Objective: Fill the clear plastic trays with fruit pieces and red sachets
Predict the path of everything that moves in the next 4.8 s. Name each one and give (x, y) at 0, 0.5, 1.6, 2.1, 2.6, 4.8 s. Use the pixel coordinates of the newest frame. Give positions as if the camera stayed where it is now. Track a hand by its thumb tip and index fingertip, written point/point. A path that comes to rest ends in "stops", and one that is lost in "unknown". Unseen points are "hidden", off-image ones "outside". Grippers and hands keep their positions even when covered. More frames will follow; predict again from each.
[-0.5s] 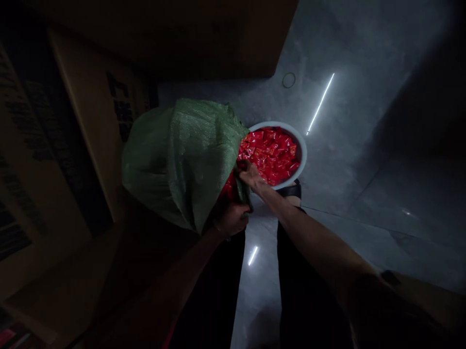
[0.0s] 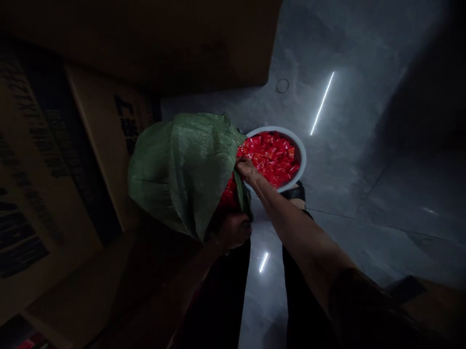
green woven sack: (189, 174) (190, 172) (193, 173) (191, 176) (190, 181) (171, 196)
left hand: (250, 226)/(248, 227) (231, 150)/(235, 136) (213, 131)/(204, 146) (213, 146)/(214, 148) (203, 174)/(208, 171) (161, 215)/(161, 206)

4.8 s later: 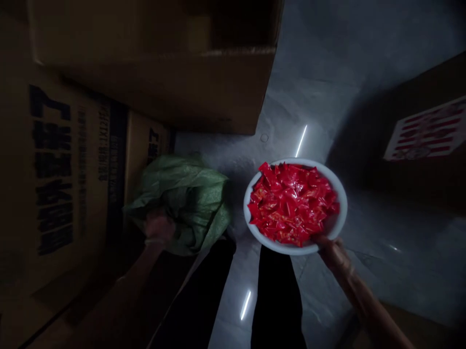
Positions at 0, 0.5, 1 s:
green woven sack: (181, 204) (169, 202) (169, 202)

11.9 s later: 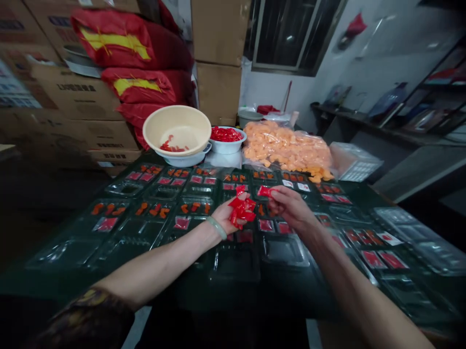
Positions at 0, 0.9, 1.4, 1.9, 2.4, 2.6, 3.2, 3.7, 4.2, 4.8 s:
handful of red sachets: (242, 209) (232, 217) (237, 229) (219, 223) (226, 240) (231, 245) (191, 248) (88, 337) (101, 320) (94, 318)
red sachet: (264, 191) (268, 182) (272, 184) stops
red sachet: hidden hidden hidden hidden hidden hidden (294, 226) (206, 272) (198, 224) (203, 222)
left hand: (244, 196)/(247, 197) (236, 200)/(238, 201) (247, 213)/(248, 214) (224, 205)/(226, 208) (230, 219)/(232, 213) (234, 224)/(237, 219) (200, 236)/(206, 225) (111, 300)/(119, 280) (111, 291)/(118, 278) (110, 299)/(116, 274)
right hand: (270, 193)/(273, 193) (271, 180)/(272, 178) (239, 204)/(245, 204) (258, 178)/(261, 178) (230, 221)/(237, 233) (237, 222)/(243, 234) (302, 228)/(310, 236) (216, 266)/(222, 262) (208, 221)/(205, 222) (177, 225)/(184, 223)

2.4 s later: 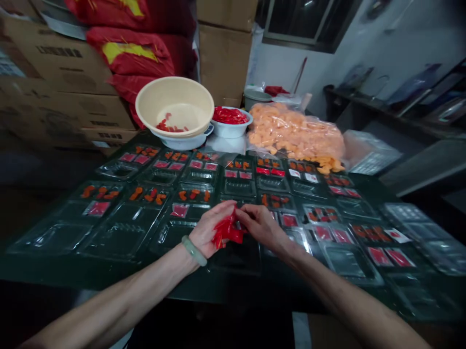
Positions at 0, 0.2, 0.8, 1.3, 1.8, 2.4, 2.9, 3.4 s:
handful of red sachets: (228, 231) (233, 236) (189, 239) (78, 325) (92, 309) (85, 305) (99, 297) (110, 290)
red sachet: hidden hidden (305, 221) (205, 265) (198, 211) (203, 210) (208, 209) (208, 209)
left hand: (233, 209)/(236, 203) (238, 215)/(241, 209) (200, 226)/(207, 215) (102, 289)/(111, 268) (102, 280)/(109, 266) (102, 287)/(108, 260) unknown
right hand: (233, 212)/(241, 225) (241, 213)/(247, 226) (313, 223)/(322, 233) (217, 260)/(223, 254) (208, 208)/(205, 210) (175, 212)/(183, 209) (176, 213)/(175, 214) (178, 214)/(178, 213)

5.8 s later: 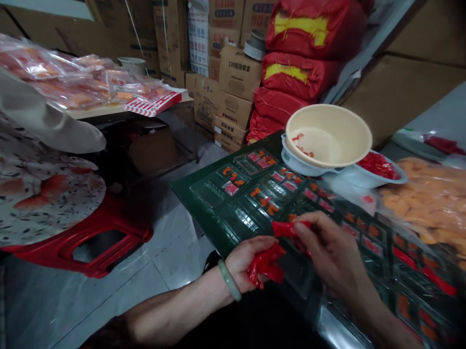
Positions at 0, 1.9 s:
red sachet: (286, 229) (292, 257)

